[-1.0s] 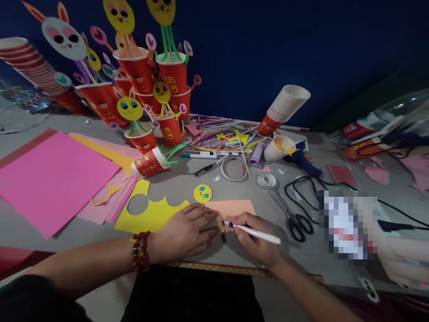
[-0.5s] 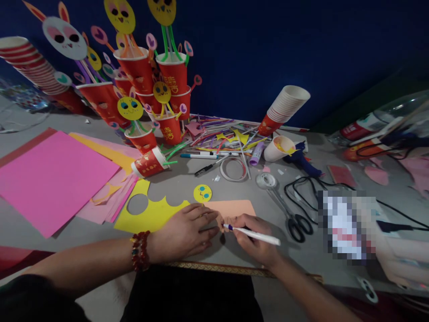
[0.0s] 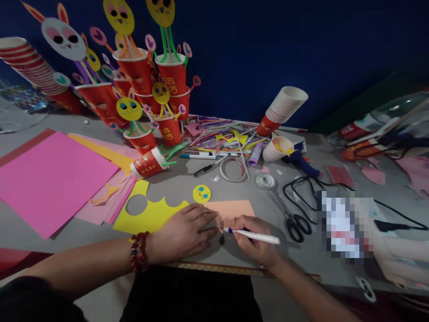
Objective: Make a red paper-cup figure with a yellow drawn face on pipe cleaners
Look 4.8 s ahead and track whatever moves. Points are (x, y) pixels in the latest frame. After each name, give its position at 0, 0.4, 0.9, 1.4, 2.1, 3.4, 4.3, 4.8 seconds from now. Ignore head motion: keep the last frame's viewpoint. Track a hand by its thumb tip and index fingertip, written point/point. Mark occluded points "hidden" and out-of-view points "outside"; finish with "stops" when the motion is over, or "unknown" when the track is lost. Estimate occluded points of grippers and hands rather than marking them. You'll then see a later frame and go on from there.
white marker with purple tip: (251, 235) (252, 232) (251, 232) (252, 234) (263, 229) (260, 236) stops
right hand: (236, 228)/(239, 239) (238, 226)/(238, 233) (237, 225)/(236, 232) (238, 228)/(240, 237) (246, 221)/(247, 231) (244, 226)/(244, 234) (244, 231)/(247, 241) (245, 226)/(245, 234)

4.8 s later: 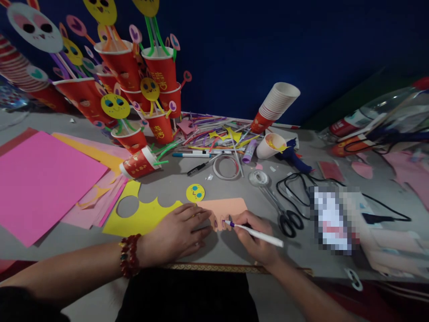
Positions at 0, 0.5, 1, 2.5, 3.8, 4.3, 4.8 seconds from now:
white marker with purple tip: (254, 233) (253, 234) (256, 236) (264, 256) (247, 231) stops
left hand: (203, 243)/(210, 231) (204, 244)/(211, 230) (203, 242)/(210, 230) (206, 235)/(206, 231) (207, 250)/(210, 234) stops
right hand: (239, 224)/(238, 232) (238, 225)/(239, 234) (240, 227)/(242, 238) (245, 243)/(240, 249) (230, 228)/(234, 232) stops

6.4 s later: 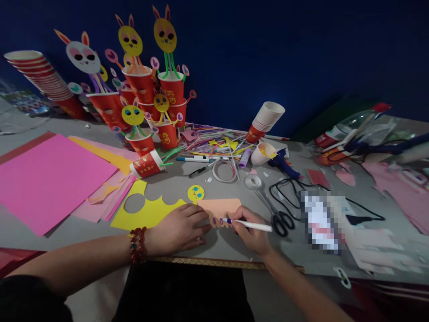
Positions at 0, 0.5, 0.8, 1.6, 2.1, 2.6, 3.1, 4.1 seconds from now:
white marker with purple tip: (248, 224) (248, 226) (248, 225) (251, 224) (260, 216) (245, 254) (231, 287) (242, 307)
left hand: (205, 243)/(209, 229) (205, 242)/(209, 229) (205, 242)/(208, 229) (205, 242)/(209, 229) (204, 239)/(209, 229) (211, 248)/(201, 241) outside/(206, 280) outside
right hand: (234, 219)/(236, 227) (235, 222)/(238, 229) (235, 219)/(237, 227) (237, 219)/(240, 227) (246, 210)/(247, 214) (228, 251)/(228, 258) (211, 291)/(215, 296) (221, 312)/(220, 304)

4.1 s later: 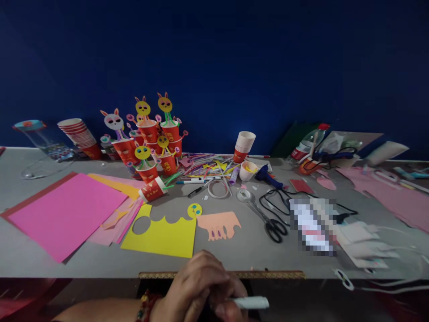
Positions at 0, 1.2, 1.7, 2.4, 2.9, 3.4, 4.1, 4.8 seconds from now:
white marker with purple tip: (241, 303) (183, 193) stops
black-handled scissors: (268, 224) (267, 222) (268, 223) (263, 224) (255, 213) (247, 206) (254, 216) (229, 244)
peach paper piece: (219, 224) (219, 224) (219, 224) (219, 224) (219, 224) (222, 221) (221, 210) (208, 192)
left hand: (208, 297)/(232, 280) (212, 244)/(217, 217) (207, 230)/(215, 217) (205, 226)/(208, 216) (203, 225)/(209, 218) (204, 227)/(210, 215) (211, 216)/(207, 210) (199, 201)/(202, 206)
right hand: (219, 298)/(222, 304) (273, 230)/(273, 225) (279, 234)/(275, 227) (266, 238)/(262, 228) (247, 217)/(247, 215) (241, 209)/(241, 206) (234, 220)/(243, 218) (222, 251)/(228, 255)

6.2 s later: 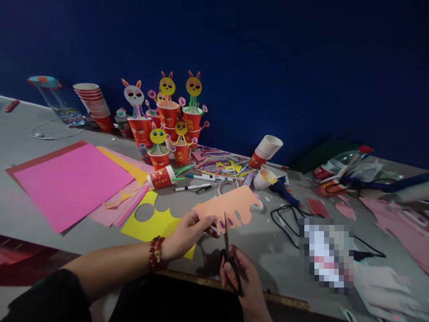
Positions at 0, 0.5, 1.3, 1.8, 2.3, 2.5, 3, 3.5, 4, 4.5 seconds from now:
black-handled scissors: (227, 250) (227, 250) (230, 254) (231, 255) (232, 257) (233, 258) (233, 259) (234, 259) (235, 261) (236, 263)
peach paper piece: (227, 206) (227, 207) (228, 208) (229, 209) (231, 212) (232, 213) (233, 215) (234, 218) (236, 222) (238, 226)
right hand: (225, 258)/(224, 268) (225, 258)/(227, 270) (227, 260)/(232, 274) (229, 262)/(233, 274) (231, 265)/(236, 275) (231, 266)/(237, 275) (232, 266)/(239, 276) (232, 267)/(239, 280) (233, 269)/(243, 282) (234, 270)/(245, 283)

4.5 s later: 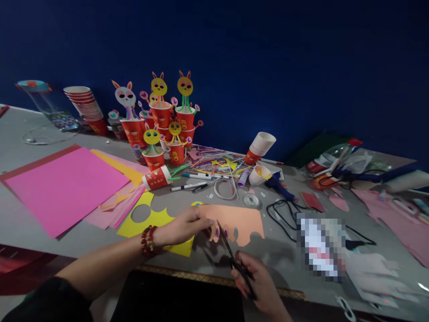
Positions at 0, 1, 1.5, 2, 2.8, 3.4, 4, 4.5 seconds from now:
peach paper piece: (232, 221) (237, 218) (234, 219) (232, 209) stops
left hand: (219, 219)/(217, 241) (222, 227)/(215, 233) (219, 217)/(215, 222) (215, 212)/(212, 216) (215, 212)/(213, 217) (214, 212)/(213, 217) stops
right hand: (230, 265)/(242, 277) (228, 259)/(245, 274) (233, 268)/(237, 275) (225, 265)/(224, 271) (225, 262)/(230, 269) (227, 261)/(233, 267) (226, 261)/(234, 267) (226, 259)/(230, 268)

